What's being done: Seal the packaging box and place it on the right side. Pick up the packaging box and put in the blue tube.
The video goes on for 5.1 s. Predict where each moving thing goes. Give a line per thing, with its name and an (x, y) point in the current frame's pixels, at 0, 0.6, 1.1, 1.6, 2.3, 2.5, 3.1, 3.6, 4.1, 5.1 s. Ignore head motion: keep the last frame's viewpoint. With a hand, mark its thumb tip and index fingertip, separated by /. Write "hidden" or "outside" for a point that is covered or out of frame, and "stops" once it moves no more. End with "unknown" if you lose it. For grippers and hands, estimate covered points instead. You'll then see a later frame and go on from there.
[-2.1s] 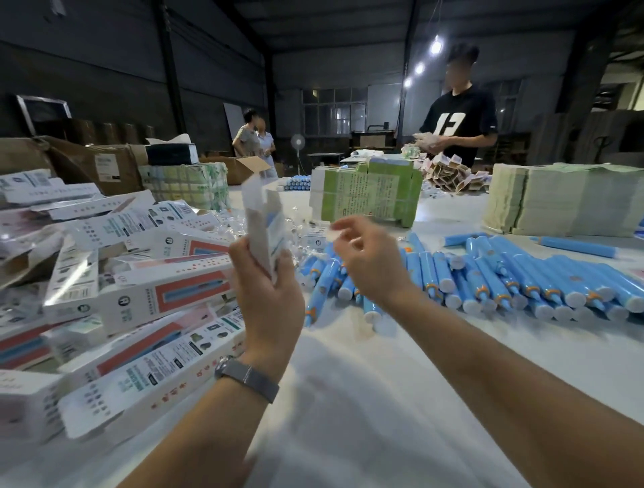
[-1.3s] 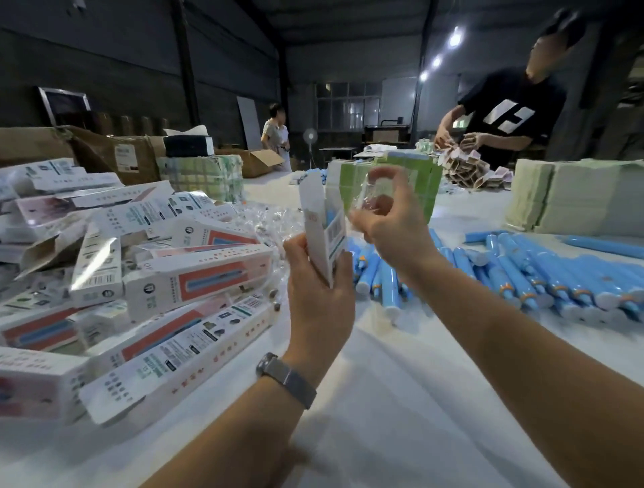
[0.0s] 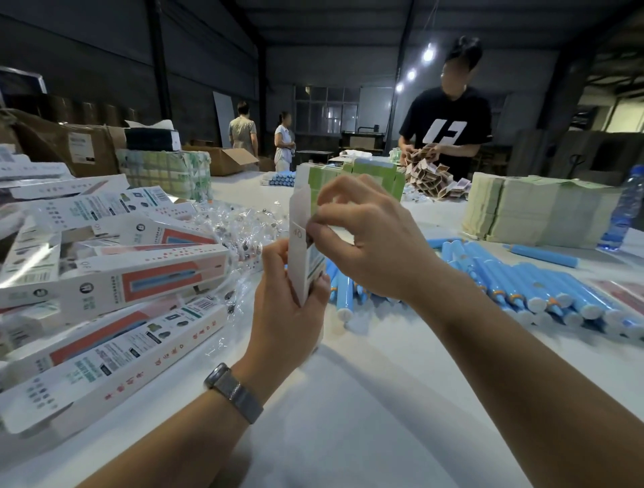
white and pink toothbrush box: (305, 252) (321, 299) (336, 301) (341, 311) (350, 322) (357, 325) (359, 332) (359, 332) (360, 330) (392, 328)
left hand: (323, 274)/(303, 249) (340, 279)/(314, 245) (347, 282)/(322, 222) (340, 287)/(327, 236) (356, 293)/(327, 209) (359, 292)/(329, 209) (363, 299)/(332, 208) (361, 300)/(337, 227) (358, 297)/(336, 240) (324, 321)/(322, 217)
right hand: (309, 220)/(307, 229) (326, 244)/(331, 205) (333, 253)/(337, 228) (333, 250)/(353, 202) (341, 244)/(331, 231) (347, 245)/(342, 235) (348, 236)/(352, 243) (349, 245)/(345, 242) (351, 249)/(338, 229) (339, 262)/(349, 212)

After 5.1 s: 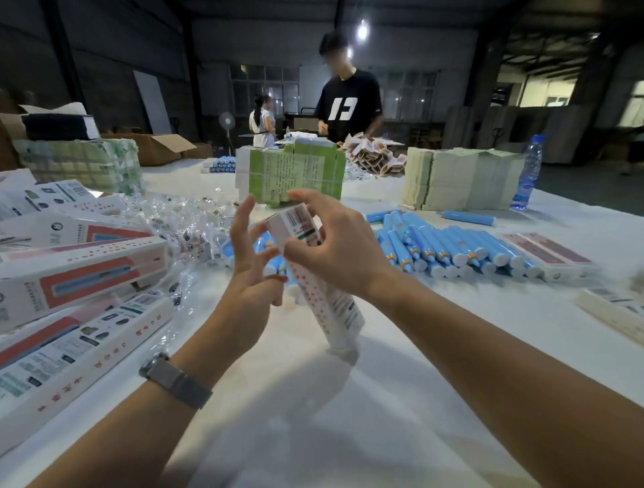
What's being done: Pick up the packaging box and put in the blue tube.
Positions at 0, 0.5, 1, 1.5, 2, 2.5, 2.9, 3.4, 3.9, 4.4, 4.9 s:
white and pink toothbrush box: (320, 285) outside outside hidden hidden hidden hidden hidden hidden hidden hidden
white and pink toothbrush box: (70, 360) (60, 365) (52, 368) (46, 371) (175, 295) (257, 253) (265, 272) (244, 277) (242, 278) (222, 263) (230, 261)
blue tube: hidden hidden hidden hidden hidden hidden (326, 242) (331, 247) (332, 221) (324, 163) (309, 171)
right hand: (280, 238)/(286, 189) (592, 272)/(595, 273) (482, 252)/(473, 244) (255, 242)/(239, 241) (259, 247)/(241, 231) (257, 270)/(251, 256) (269, 249)/(262, 239) (328, 276)/(329, 246) (353, 211)/(346, 208) (387, 131)/(373, 124) (367, 95)/(348, 94)

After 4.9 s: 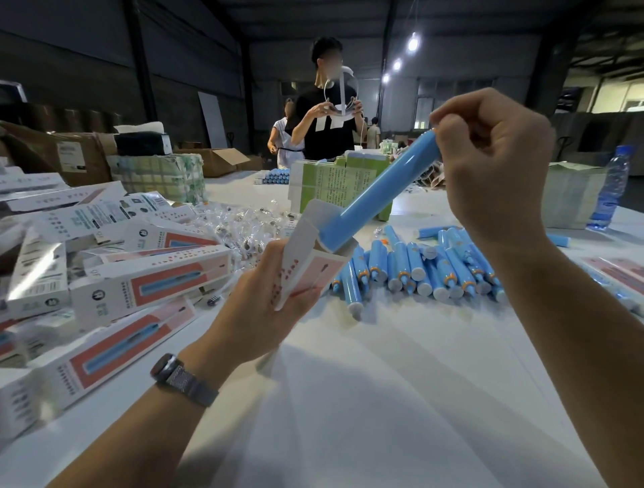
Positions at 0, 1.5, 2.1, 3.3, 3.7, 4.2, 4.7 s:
white and pink toothbrush box: (302, 277) (222, 247) (285, 268) (300, 273) (310, 296) (310, 303) (313, 304)
brush head in clear wrapper: hidden (271, 261) (331, 161) hidden hidden hidden hidden
left hand: (316, 288)/(304, 258) (231, 235)/(213, 234) (288, 256)/(271, 249) (312, 268)/(295, 247) (307, 264)/(287, 224) (305, 268)/(296, 236) (307, 268)/(290, 230)
right hand: (449, 115)/(428, 115) (278, 275)/(269, 262) (355, 148)/(343, 143) (308, 247)/(308, 243) (316, 248)/(325, 212) (318, 249)/(321, 232) (317, 252)/(320, 217)

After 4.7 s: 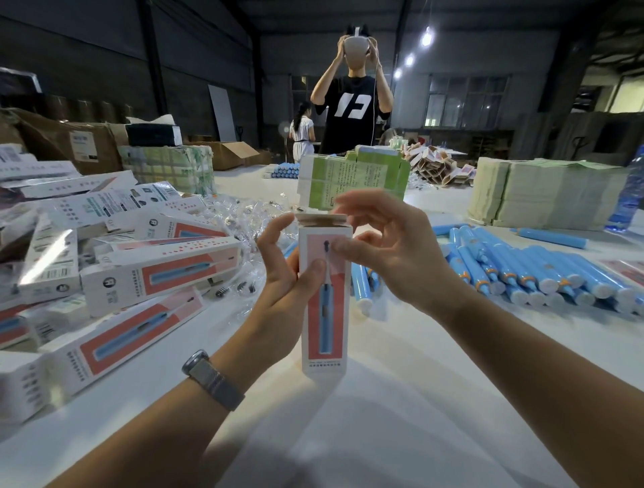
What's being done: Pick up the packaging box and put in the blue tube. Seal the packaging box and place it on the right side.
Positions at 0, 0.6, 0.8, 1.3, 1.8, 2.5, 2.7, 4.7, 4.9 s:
white and pink toothbrush box: (325, 298) (325, 301) (320, 304) (311, 304) (305, 306) (310, 307) (315, 308) outside outside
left hand: (319, 260)/(303, 221) (319, 252)/(308, 228) (300, 236)/(301, 231) (305, 245)/(306, 214) (309, 249)/(308, 204) (304, 243)/(316, 227) (307, 242)/(318, 232) unknown
right hand: (331, 244)/(335, 208) (327, 235)/(328, 222) (319, 239)/(314, 231) (320, 230)/(310, 226) (325, 227)/(323, 229) (335, 243)/(324, 228) (335, 254)/(331, 232) outside (449, 248)/(439, 237)

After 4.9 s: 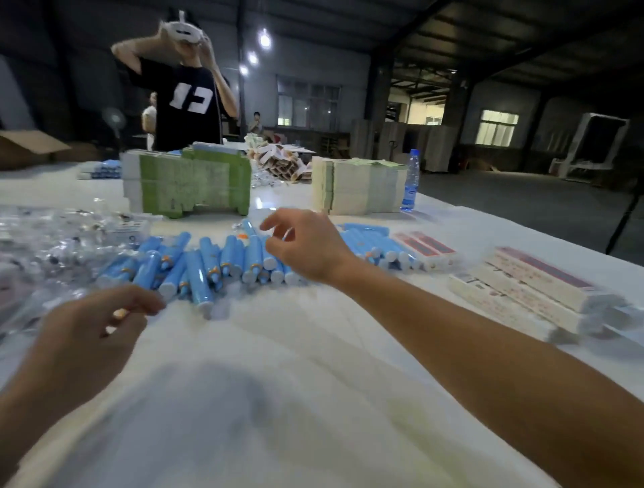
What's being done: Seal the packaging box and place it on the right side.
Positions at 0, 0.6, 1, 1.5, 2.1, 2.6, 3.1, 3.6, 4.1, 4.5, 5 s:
white and pink toothbrush box: hidden outside outside (81, 287) (106, 246) (102, 301) (97, 290) (86, 282) outside outside (51, 277)
blue tube: (198, 281) (198, 281) (198, 281) (198, 281) (198, 281) (194, 272) (181, 176) (102, 173) hidden hidden hidden
left hand: (134, 315)/(152, 305) outside (35, 225)/outside (51, 251)/(62, 254) (135, 269)/(93, 232) (126, 281)/(137, 266) (109, 289)/(113, 258) (101, 281)/(103, 264) outside outside (74, 261)/(65, 238)
right hand: (268, 240)/(260, 231) (96, 266)/(75, 262) (119, 257)/(89, 203) (109, 281)/(83, 268) (154, 209)/(128, 228) (203, 283)/(208, 267) (165, 190)/(167, 173) (101, 216)/(118, 119) (86, 271)/(58, 257) (34, 308)/(15, 302) (92, 161)/(125, 118)

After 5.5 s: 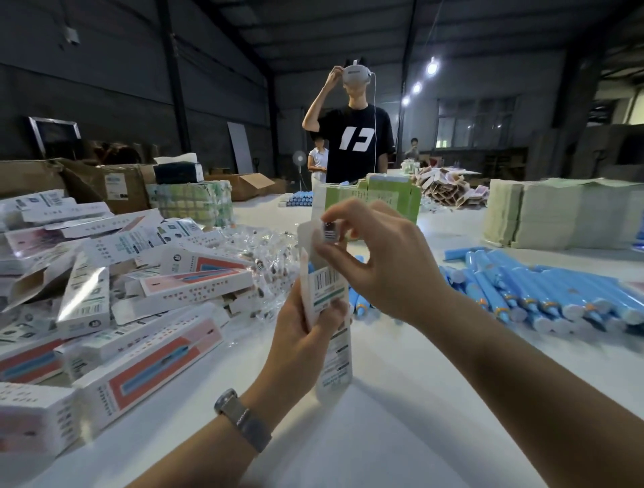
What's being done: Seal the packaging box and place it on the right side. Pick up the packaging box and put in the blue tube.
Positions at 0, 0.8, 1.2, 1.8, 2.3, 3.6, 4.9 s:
white and pink toothbrush box: (328, 312) (324, 318) (327, 323) (327, 327) (331, 332) (335, 330) (381, 321)
left hand: (345, 303)/(341, 283) (337, 300)/(340, 274) (348, 304)/(317, 247) (344, 297)/(313, 249) (341, 302)/(321, 262) (352, 308)/(326, 259) (337, 307)/(330, 262)
right hand: (318, 242)/(328, 224) (332, 267)/(329, 220) (342, 274)/(331, 249) (336, 275)/(344, 228) (334, 263)/(328, 257) (334, 258)/(336, 269) (342, 315)/(362, 235)

